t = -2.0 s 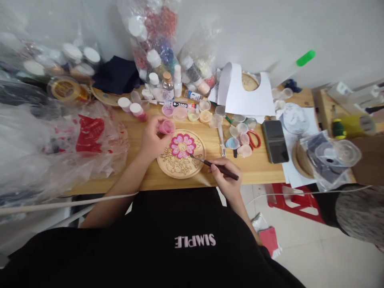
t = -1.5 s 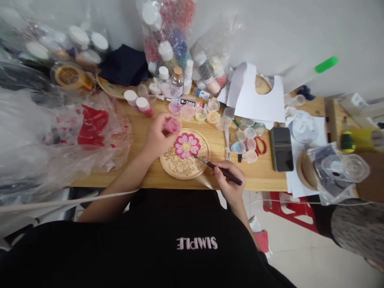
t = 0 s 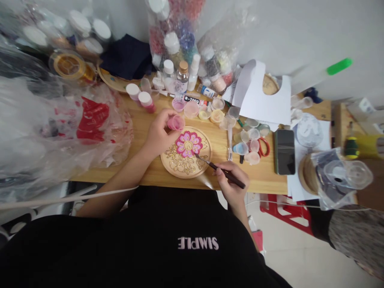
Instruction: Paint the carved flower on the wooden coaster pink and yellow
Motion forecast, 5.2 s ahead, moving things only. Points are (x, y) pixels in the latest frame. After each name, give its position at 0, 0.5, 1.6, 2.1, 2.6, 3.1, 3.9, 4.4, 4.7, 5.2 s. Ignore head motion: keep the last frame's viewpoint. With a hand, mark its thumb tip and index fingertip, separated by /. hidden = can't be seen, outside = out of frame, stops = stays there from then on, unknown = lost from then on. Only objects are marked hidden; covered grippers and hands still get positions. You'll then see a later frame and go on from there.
small clear cup of pink paint: (176, 123) (176, 124) (177, 124) (177, 123) (177, 124) (184, 134) (191, 137) (174, 122) stops
palette knife with dark handle: (220, 171) (221, 171) (220, 171) (220, 171) (223, 170) (221, 155) (228, 149) (228, 159) (224, 169) (221, 167)
left hand: (179, 130)/(178, 119) (179, 130)/(178, 119) (178, 130)/(179, 119) (178, 130)/(179, 120) (179, 130)/(180, 119) (184, 136)/(189, 128) (189, 140)/(195, 133) (178, 128)/(176, 120) (176, 126)/(173, 117) (176, 128)/(173, 116)
right hand: (217, 168)/(214, 169) (217, 169)/(214, 169) (217, 169)/(213, 170) (216, 169)/(213, 169) (220, 168)/(218, 169) (214, 151)/(211, 151) (226, 146)/(223, 147) (230, 157)/(227, 158) (223, 165)/(221, 167) (218, 164)/(217, 167)

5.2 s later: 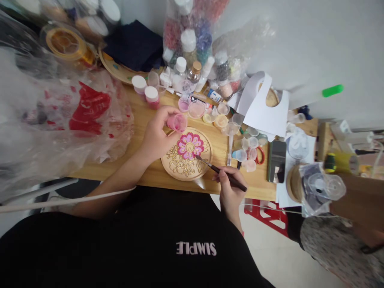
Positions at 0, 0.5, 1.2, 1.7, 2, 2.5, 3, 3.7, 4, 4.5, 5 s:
small clear cup of pink paint: (178, 122) (178, 122) (179, 124) (180, 124) (180, 124) (180, 125) (180, 125) (181, 127) (184, 133) (197, 145) (204, 142)
palette knife with dark handle: (221, 173) (221, 173) (220, 173) (220, 176) (219, 176) (219, 176) (219, 177) (219, 179) (237, 171) (256, 174) (249, 156)
left hand: (180, 129)/(180, 116) (180, 131)/(180, 117) (179, 132)/(181, 118) (181, 131)/(182, 119) (181, 131)/(182, 120) (180, 133)/(182, 119) (180, 133)/(182, 119) (181, 135)/(184, 122) (184, 139)/(188, 130) (201, 146)/(208, 141) (204, 143)/(212, 141)
right hand: (220, 169)/(217, 172) (220, 170)/(217, 173) (219, 171)/(216, 174) (217, 173)/(215, 176) (217, 173)/(215, 176) (216, 173)/(214, 176) (217, 174)/(214, 179) (217, 176)/(214, 181) (243, 166)/(238, 173) (246, 170)/(247, 171) (245, 151)/(244, 155)

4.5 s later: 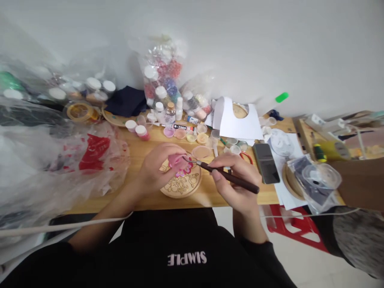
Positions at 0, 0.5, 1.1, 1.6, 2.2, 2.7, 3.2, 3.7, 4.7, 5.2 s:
small clear cup of pink paint: (178, 161) (183, 158) (180, 154) (171, 146) (173, 148) (173, 148) (174, 148) stops
palette knife with dark handle: (219, 173) (218, 161) (217, 161) (214, 179) (209, 184) (208, 187) (208, 188) (208, 188) (205, 192) (204, 190)
left hand: (182, 162)/(185, 156) (183, 159)/(188, 155) (181, 156)/(184, 151) (172, 151)/(173, 144) (173, 153)/(175, 145) stops
right hand: (213, 172)/(210, 172) (214, 157)/(214, 161) (219, 158)/(217, 161) (214, 176)/(213, 178) (207, 183)/(206, 183) (206, 188)/(202, 187) (206, 189)/(202, 189) (206, 189)/(202, 189) (204, 195)/(197, 194) (203, 193)/(196, 193)

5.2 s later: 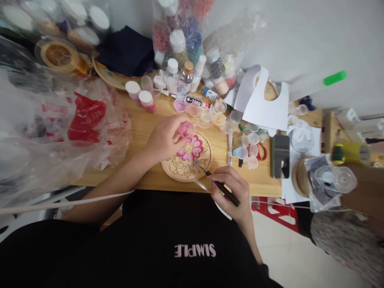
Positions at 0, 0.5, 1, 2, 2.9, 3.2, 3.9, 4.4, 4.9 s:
palette knife with dark handle: (216, 181) (243, 166) (219, 145) (222, 141) (222, 172) (221, 176) (219, 180) stops
right hand: (214, 183)/(207, 183) (250, 162)/(244, 166) (211, 143)/(208, 140) (225, 135)/(219, 139) (222, 170)/(219, 171) (218, 174)/(215, 174) (217, 178)/(214, 178) stops

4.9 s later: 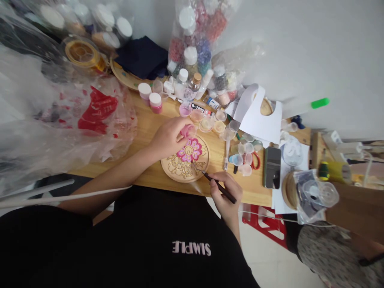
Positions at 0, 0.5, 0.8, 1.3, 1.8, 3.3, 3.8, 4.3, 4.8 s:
small clear cup of pink paint: (188, 131) (188, 131) (188, 131) (188, 131) (188, 131) (190, 139) (191, 141) (194, 142) (179, 129)
palette knife with dark handle: (214, 182) (213, 182) (213, 182) (214, 182) (213, 182) (217, 156) (225, 152) (233, 158) (225, 176)
left hand: (184, 136)/(191, 128) (185, 135)/(191, 128) (185, 136)/(191, 128) (185, 135)/(192, 129) (184, 135)/(191, 129) (191, 139)/(193, 138) (186, 145)/(195, 145) (194, 147)/(200, 142) (182, 135)/(183, 128)
right hand: (213, 180)/(209, 181) (212, 180)/(208, 181) (212, 181)/(208, 181) (213, 180)/(209, 180) (213, 181)/(208, 181) (214, 152)/(211, 151) (224, 147)/(220, 152) (241, 151)/(233, 158) (231, 172)/(226, 177)

